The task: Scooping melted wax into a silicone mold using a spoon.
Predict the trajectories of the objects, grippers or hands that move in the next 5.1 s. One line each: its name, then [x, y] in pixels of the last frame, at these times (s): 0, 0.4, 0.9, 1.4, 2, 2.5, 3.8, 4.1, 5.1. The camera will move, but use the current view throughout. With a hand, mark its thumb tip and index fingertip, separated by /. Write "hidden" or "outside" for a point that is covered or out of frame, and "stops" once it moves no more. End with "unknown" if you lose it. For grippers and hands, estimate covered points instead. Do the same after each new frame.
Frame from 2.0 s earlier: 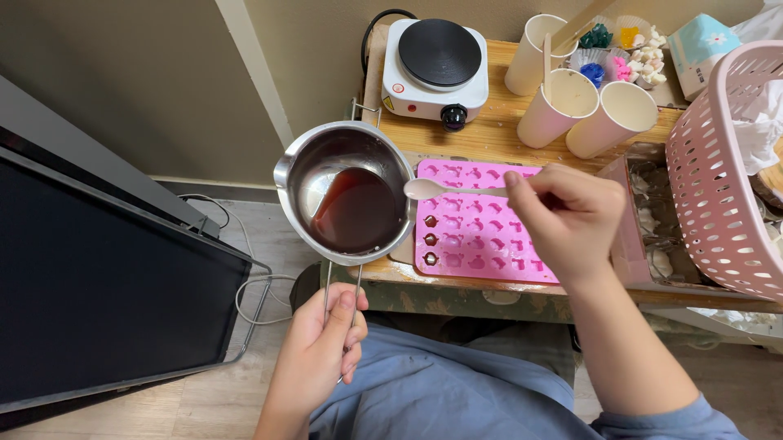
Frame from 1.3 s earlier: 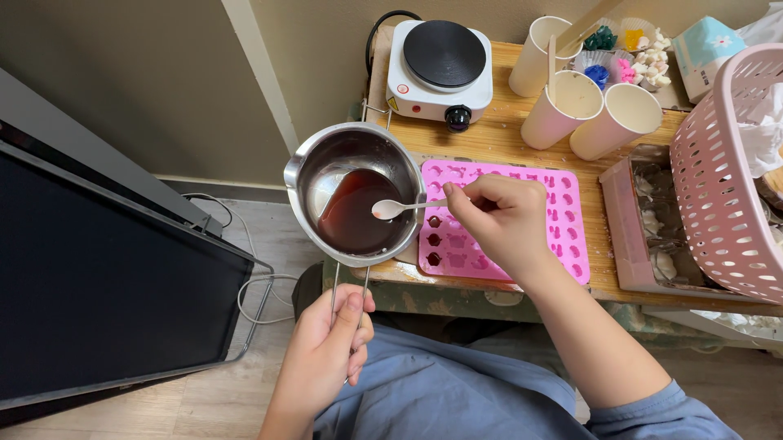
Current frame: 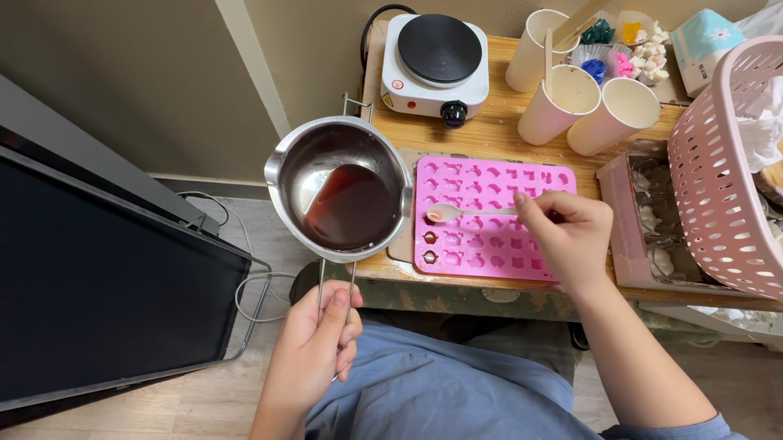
small white plastic spoon: [480, 213] [475, 221] [468, 227] [466, 229] [482, 206] [416, 205] [435, 192] [468, 194] [478, 235]
right hand: [520, 199]/[523, 215] [509, 214]/[519, 229] [499, 231]/[512, 242] [498, 237]/[510, 248] [526, 203]/[533, 217] [448, 196]/[457, 208] [479, 166]/[482, 194] [518, 170]/[519, 196] [518, 223]/[526, 242]

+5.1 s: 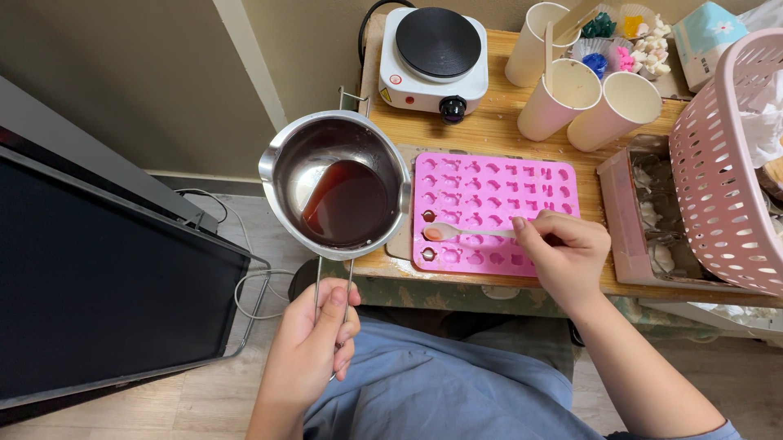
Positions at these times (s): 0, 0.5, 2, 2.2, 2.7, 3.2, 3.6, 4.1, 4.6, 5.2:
small white plastic spoon: [477, 232] [477, 230] [470, 220] [470, 221] [477, 213] [482, 248] [466, 271] [493, 240] [422, 193] [408, 199]
right hand: [518, 220]/[525, 239] [518, 217]/[523, 236] [508, 218]/[515, 230] [506, 221]/[515, 233] [519, 210]/[523, 225] [529, 247]/[535, 259] [503, 284]/[514, 290] [547, 242]/[551, 257] [461, 181]/[467, 196] [442, 171]/[448, 194]

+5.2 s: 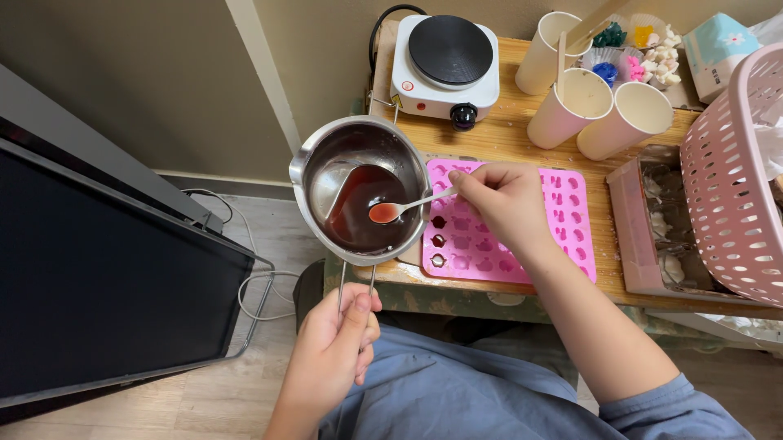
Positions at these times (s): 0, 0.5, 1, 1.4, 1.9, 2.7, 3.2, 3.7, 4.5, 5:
stainless steel melting pot: [362, 191] [365, 189] [363, 190] [363, 190] [351, 186] stops
small white plastic spoon: [420, 202] [426, 192] [430, 190] [440, 186] [478, 183] [484, 200] [483, 199] [482, 196] [481, 197] [474, 207]
right hand: [455, 175]/[460, 198] [465, 164]/[474, 194] [469, 163]/[476, 192] [483, 160]/[488, 188] [527, 159]/[529, 183] [525, 180]/[526, 201] [523, 178]/[525, 200] [520, 174]/[522, 195] [514, 181]/[523, 195] [499, 203]/[514, 214]

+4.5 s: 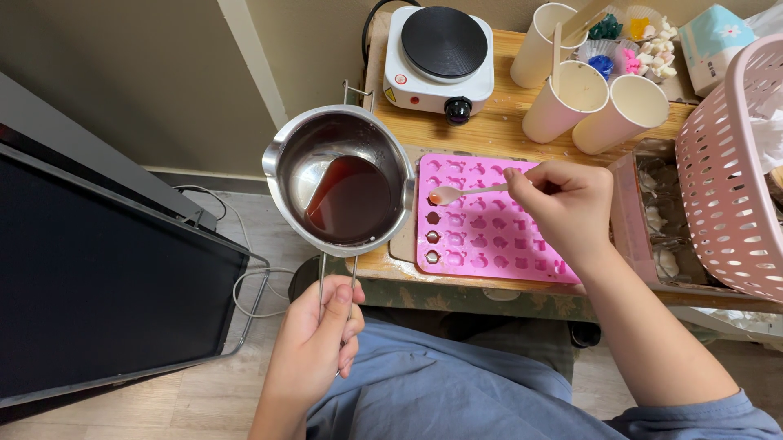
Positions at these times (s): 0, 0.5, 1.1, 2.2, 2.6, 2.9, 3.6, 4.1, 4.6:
small white plastic spoon: [477, 191] [470, 201] [478, 200] [462, 170] [419, 189] [413, 190] [403, 196] [401, 198] [410, 191]
right hand: [511, 173]/[520, 188] [495, 196]/[510, 208] [510, 197]/[523, 208] [510, 196]/[502, 194] [469, 192]/[467, 199] [454, 180]/[457, 186] [439, 177]/[445, 196] [437, 174]/[442, 197] [448, 168]/[449, 191]

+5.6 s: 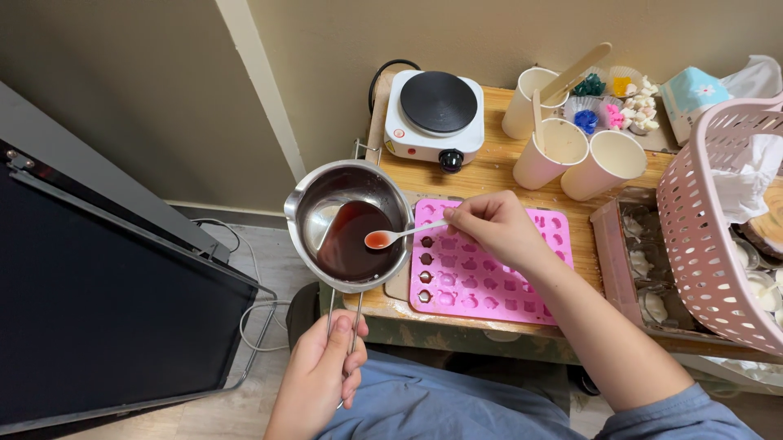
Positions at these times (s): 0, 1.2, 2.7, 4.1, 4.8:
small white plastic spoon: [411, 231] [413, 229] [426, 224] [475, 224] [473, 221]
right hand: [449, 213]/[449, 233] [449, 212]/[449, 233] [468, 208]/[468, 230] [514, 215]/[511, 230] [505, 215]/[510, 228]

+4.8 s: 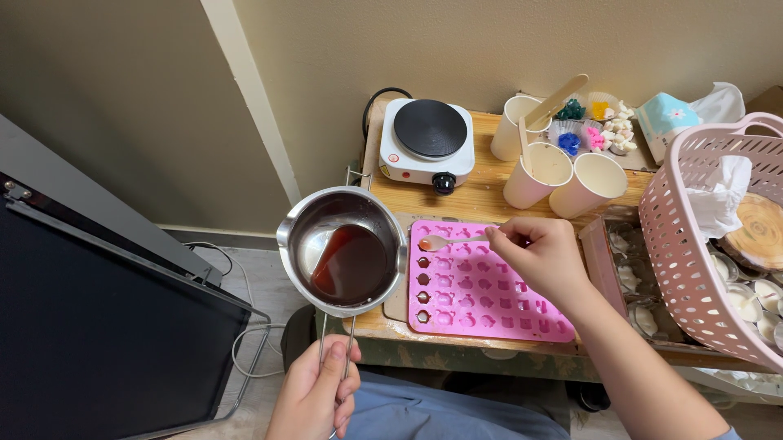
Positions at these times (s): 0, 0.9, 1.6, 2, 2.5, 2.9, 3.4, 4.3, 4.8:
small white plastic spoon: [461, 241] [460, 244] [471, 231] [420, 249] [404, 252] [396, 256] [404, 249] [440, 227] [464, 226]
right hand: [491, 234]/[497, 247] [483, 247]/[493, 252] [516, 236]/[511, 245] [460, 249]/[461, 258] [434, 247]/[437, 258] [428, 243]/[430, 258] [442, 232]/[441, 251] [485, 214]/[483, 237] [503, 216]/[500, 236]

